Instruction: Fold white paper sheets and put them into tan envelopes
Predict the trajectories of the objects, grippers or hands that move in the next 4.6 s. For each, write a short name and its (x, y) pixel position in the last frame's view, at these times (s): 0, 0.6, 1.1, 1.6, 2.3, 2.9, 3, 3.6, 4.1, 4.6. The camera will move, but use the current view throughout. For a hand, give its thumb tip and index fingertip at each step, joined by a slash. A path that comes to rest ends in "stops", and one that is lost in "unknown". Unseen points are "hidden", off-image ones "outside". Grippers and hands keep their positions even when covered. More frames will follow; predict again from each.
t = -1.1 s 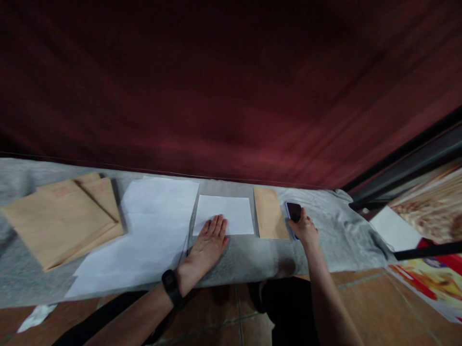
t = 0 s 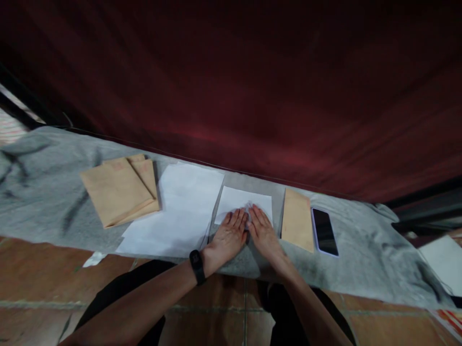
left hand: (246, 233)/(248, 217) (252, 215)/(254, 202) (241, 211)/(236, 198) (236, 218)/(242, 206) (243, 220)/(249, 206) (238, 212)/(239, 197) (243, 211)/(248, 197) (237, 207)/(234, 193) (247, 215)/(252, 202) (243, 213)/(243, 198)
right hand: (251, 225)/(249, 210) (255, 221)/(253, 207) (256, 218)/(260, 205) (251, 215)/(259, 203) (249, 211)/(249, 200) (256, 210)/(262, 199) (253, 209)/(256, 197) (253, 210)/(262, 198) (255, 211)/(264, 200) (257, 211)/(262, 198)

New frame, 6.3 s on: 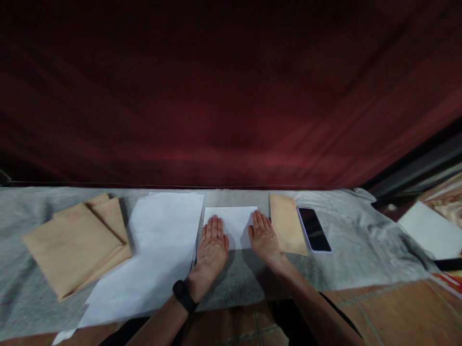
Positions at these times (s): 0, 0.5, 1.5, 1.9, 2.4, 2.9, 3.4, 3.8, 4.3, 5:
folded white paper sheet: (231, 228) (231, 228) (231, 228) (233, 227) (234, 202) (224, 211) (237, 221) (234, 227) stops
left hand: (223, 237)/(220, 220) (231, 225)/(230, 209) (240, 246)/(237, 226) (242, 249)/(234, 225) (229, 219)/(234, 219) (219, 218)/(216, 209) (215, 225)/(208, 214) (211, 239)/(214, 224) (238, 241)/(241, 222) (225, 232)/(220, 215)
right hand: (251, 228)/(253, 214) (240, 224)/(241, 211) (255, 224)/(258, 211) (254, 221)/(253, 223) (262, 208)/(257, 206) (250, 217)/(246, 214) (257, 220)/(256, 216) (254, 220)/(255, 204) (241, 235)/(235, 219) (249, 226)/(252, 212)

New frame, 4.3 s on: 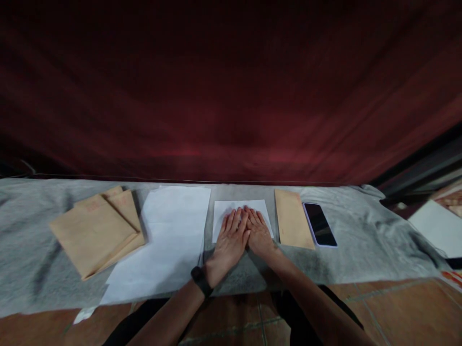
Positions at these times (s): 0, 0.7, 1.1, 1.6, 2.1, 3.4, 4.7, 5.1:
left hand: (244, 232)/(247, 214) (231, 224)/(227, 208) (244, 223)/(247, 208) (242, 224)/(238, 209) (239, 227)/(236, 211) (240, 228)/(242, 213) (239, 221)/(243, 210) (242, 217)/(244, 204)
right hand: (246, 228)/(241, 212) (255, 219)/(257, 206) (244, 217)/(242, 205) (251, 219)/(254, 206) (246, 227)/(246, 212) (244, 217)/(241, 207) (243, 239)/(241, 222) (238, 250)/(240, 230)

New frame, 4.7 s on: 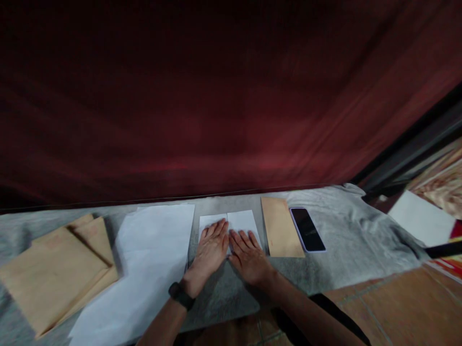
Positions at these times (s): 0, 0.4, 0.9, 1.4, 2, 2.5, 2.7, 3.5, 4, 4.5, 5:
folded white paper sheet: (229, 234) (229, 234) (229, 234) (229, 234) (229, 234) (229, 234) (229, 234) (238, 203) (225, 215) (218, 251) (221, 248)
left hand: (226, 237)/(229, 225) (228, 232)/(231, 218) (225, 227)/(223, 214) (227, 234)/(224, 218) (221, 241)/(211, 226) (233, 248)/(225, 230) (232, 247)/(224, 230) (208, 227)/(198, 210) (188, 216)/(197, 213) (198, 217)/(207, 211) (212, 228)/(209, 214)
right hand: (230, 257)/(228, 239) (225, 271)/(227, 248) (226, 290)/(223, 260) (240, 253)/(235, 235) (241, 246)/(247, 229) (251, 235)/(254, 221) (253, 232)/(257, 221) (263, 208)/(261, 209) (261, 227)/(258, 224) (233, 276)/(227, 276) (234, 266)/(228, 254)

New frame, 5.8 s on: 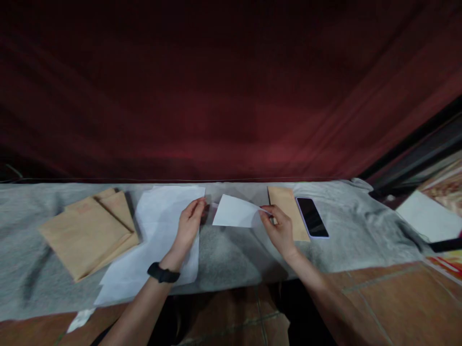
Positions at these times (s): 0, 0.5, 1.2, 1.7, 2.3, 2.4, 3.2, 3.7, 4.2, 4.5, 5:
folded white paper sheet: (235, 210) (219, 220) (225, 234) (225, 234) (230, 236) (230, 237) (253, 230) (238, 240) (238, 238) (239, 233) (242, 226)
left hand: (205, 201)/(207, 200) (202, 215)/(207, 218) (212, 234)/(217, 218) (216, 227)/(215, 223) (217, 234)/(214, 223) (218, 237)/(214, 224) (226, 242)/(223, 245) (222, 252)/(218, 248) (220, 265)/(218, 254) (218, 268)/(217, 250) (243, 255)/(239, 237)
right hand: (262, 214)/(258, 212) (236, 237)/(229, 236) (236, 271)/(219, 264) (227, 268)/(211, 262) (243, 271)/(230, 254) (243, 271)/(230, 254) (282, 214)/(274, 212) (257, 251)/(255, 230) (262, 267)/(250, 257) (263, 252)/(256, 248) (261, 231)/(258, 226)

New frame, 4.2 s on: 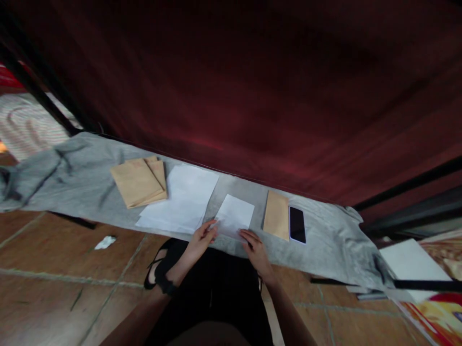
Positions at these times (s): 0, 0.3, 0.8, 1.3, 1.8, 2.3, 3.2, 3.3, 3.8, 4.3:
left hand: (216, 229)/(216, 224) (215, 230)/(217, 219) (233, 230)/(234, 217) (236, 228)/(236, 215) (234, 230)/(238, 217) (231, 229)/(233, 213) (238, 216)/(238, 204) (234, 215)/(234, 203) (230, 214)/(231, 202) (231, 212)/(225, 199)
right hand: (244, 244)/(238, 234) (248, 233)/(244, 230) (252, 219)/(250, 216) (250, 217)/(253, 209) (240, 223)/(241, 212) (237, 234)/(245, 221) (241, 234)/(246, 222) (241, 234)/(246, 222) (234, 213)/(239, 205) (244, 213)/(252, 205)

